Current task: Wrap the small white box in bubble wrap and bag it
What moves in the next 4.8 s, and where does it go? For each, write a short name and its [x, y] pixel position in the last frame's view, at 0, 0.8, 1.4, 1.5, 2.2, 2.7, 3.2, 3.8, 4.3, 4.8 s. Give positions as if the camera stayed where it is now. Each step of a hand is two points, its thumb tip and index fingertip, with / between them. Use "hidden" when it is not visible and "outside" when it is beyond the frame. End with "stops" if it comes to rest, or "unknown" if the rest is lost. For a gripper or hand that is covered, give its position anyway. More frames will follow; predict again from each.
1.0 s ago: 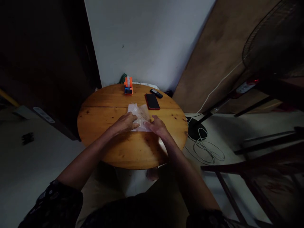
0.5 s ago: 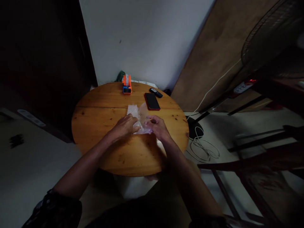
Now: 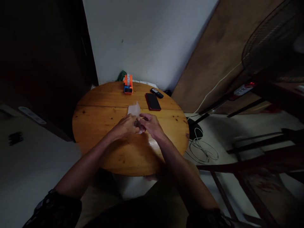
bubble wrap around small white box: [136, 118] [135, 119] [136, 120] [135, 120] [135, 119] [136, 117] [134, 126] [135, 128] [134, 125] [135, 124]
left hand: [139, 128]/[141, 125] [136, 123]/[137, 120] [135, 125]/[136, 122] [135, 125]/[135, 122] [135, 126]/[137, 121] [135, 125]/[135, 124] [133, 125]/[129, 115] [135, 133]/[137, 122] [133, 122]/[132, 124] [134, 118]/[133, 118]
right hand: [136, 118]/[137, 116] [137, 129]/[133, 113] [143, 120]/[143, 112] [144, 117]/[144, 113] [132, 108]/[137, 107] [135, 104]/[140, 105] [139, 127]/[139, 128] [140, 134]/[138, 134] [137, 118]/[139, 119] [134, 126]/[135, 109]

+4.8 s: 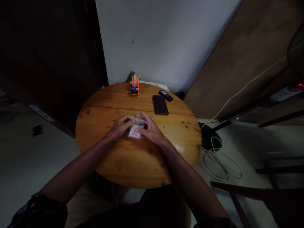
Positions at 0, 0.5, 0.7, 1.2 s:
left hand: [135, 122]/[135, 121] [136, 128]/[135, 116] [136, 128]/[135, 114] [136, 124]/[134, 113]
right hand: [135, 130]/[139, 112] [139, 118]/[140, 113] [139, 116]/[140, 111] [138, 116]/[137, 110]

